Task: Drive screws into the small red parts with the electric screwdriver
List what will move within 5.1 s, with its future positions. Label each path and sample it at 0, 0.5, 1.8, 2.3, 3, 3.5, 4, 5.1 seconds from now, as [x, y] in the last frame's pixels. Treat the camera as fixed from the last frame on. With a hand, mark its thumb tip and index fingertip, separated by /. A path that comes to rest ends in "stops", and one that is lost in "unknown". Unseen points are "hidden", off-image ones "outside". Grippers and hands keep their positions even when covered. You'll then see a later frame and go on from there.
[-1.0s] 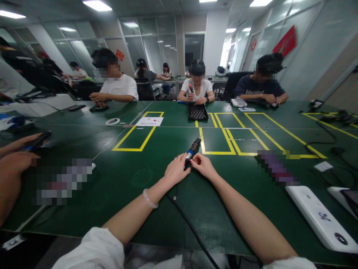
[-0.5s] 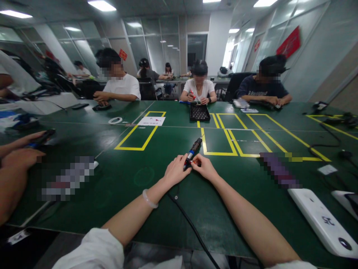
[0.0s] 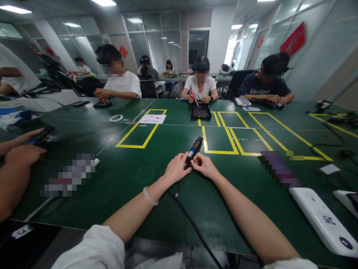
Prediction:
black and blue electric screwdriver: [194, 151] [193, 150] [196, 149] [194, 147] [151, 140] [130, 135] [127, 135] [126, 139]
left hand: [191, 168]/[189, 153] [190, 168]/[189, 153] [192, 164]/[190, 153] [188, 163]/[187, 151] [148, 152]/[144, 143] [131, 145]/[125, 142] [127, 145]/[123, 143] [189, 165]/[192, 158]
right hand: [193, 164]/[195, 163] [190, 166]/[190, 164] [192, 163]/[194, 164] [193, 163]/[193, 163] [193, 162]/[193, 164] [193, 163]/[193, 164] [193, 163]/[192, 164] [188, 169]/[186, 165]

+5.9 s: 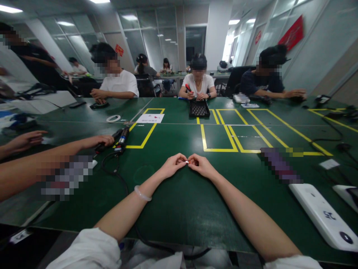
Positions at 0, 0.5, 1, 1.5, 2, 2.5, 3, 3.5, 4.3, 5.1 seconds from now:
black and blue electric screwdriver: [123, 140] [123, 140] [123, 140] [123, 140] [122, 138] [123, 138] [138, 140] [172, 144] [188, 150] [191, 149]
left hand: [187, 164]/[187, 162] [187, 163]/[187, 160] [188, 164]/[186, 161] [174, 152]/[174, 150] [127, 151]/[116, 149] [128, 149]/[120, 146] [141, 153]/[136, 146] [174, 160]/[170, 149] [188, 168]/[185, 153] [188, 163]/[185, 151]

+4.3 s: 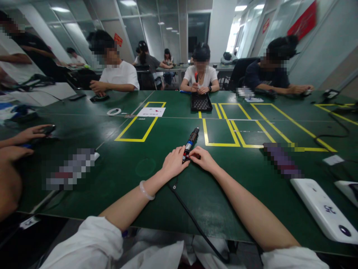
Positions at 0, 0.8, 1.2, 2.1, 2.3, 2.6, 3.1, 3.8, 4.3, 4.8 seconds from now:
black and blue electric screwdriver: [190, 143] [193, 142] [168, 136] [129, 129] [128, 129] [128, 129] [127, 133] stops
left hand: [189, 162]/[187, 147] [189, 156]/[187, 145] [166, 149]/[161, 140] [130, 141]/[122, 137] [129, 142]/[121, 140] [128, 140]/[121, 140] [171, 141]/[171, 142] [190, 157]/[190, 152] [189, 157]/[191, 155] [185, 152]/[185, 151]

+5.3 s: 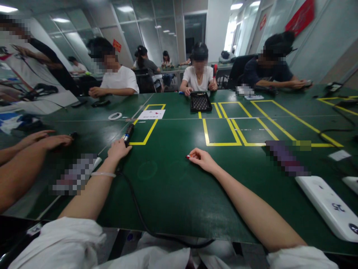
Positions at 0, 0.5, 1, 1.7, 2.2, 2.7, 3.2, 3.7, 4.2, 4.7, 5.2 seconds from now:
black and blue electric screwdriver: [128, 135] [130, 136] [151, 136] [191, 143] [191, 144] [192, 144] [192, 143] [190, 143] [156, 136] [133, 134] [132, 132]
left hand: [132, 145]/[124, 142] [135, 147]/[127, 143] [156, 148]/[149, 142] [190, 160]/[189, 147] [191, 160]/[189, 147] [191, 160]/[189, 147] [193, 159]/[189, 147] [190, 157]/[186, 145] [155, 148]/[151, 140] [134, 144]/[128, 138] [130, 145]/[125, 142]

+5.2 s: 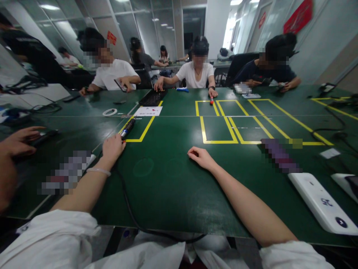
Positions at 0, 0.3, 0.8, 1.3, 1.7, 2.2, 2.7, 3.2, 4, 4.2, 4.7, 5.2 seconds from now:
black and blue electric screwdriver: [128, 129] [126, 129] [124, 133] [124, 133] [124, 133] [124, 133] [124, 133] [124, 133] [126, 129] [124, 132] [126, 132] [156, 134]
small red part: hidden hidden [181, 150] [186, 154] stops
left hand: [126, 142]/[120, 139] [124, 138]/[119, 140] [182, 144]/[184, 143] [188, 153]/[190, 147] [189, 157]/[187, 153] [187, 157]/[187, 153] [187, 155]/[187, 153] [188, 156]/[189, 153] [139, 137]/[130, 128] [126, 144]/[117, 141] [130, 144]/[124, 139] [160, 148]/[155, 140]

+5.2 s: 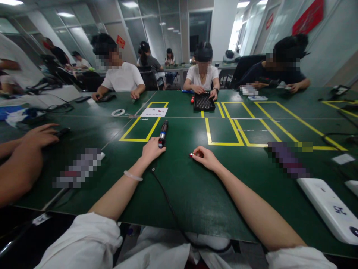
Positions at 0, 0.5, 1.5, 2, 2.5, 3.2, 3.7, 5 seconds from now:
black and blue electric screwdriver: [163, 134] [193, 141] [195, 141] [188, 139] [144, 134] [133, 130] [131, 128] [129, 132]
left hand: [166, 148]/[161, 140] [191, 158]/[189, 146] [195, 156]/[190, 145] [185, 152]/[181, 141] [145, 144]/[137, 138] [134, 142]/[127, 136] [132, 140]/[124, 136] [184, 142]/[187, 140]

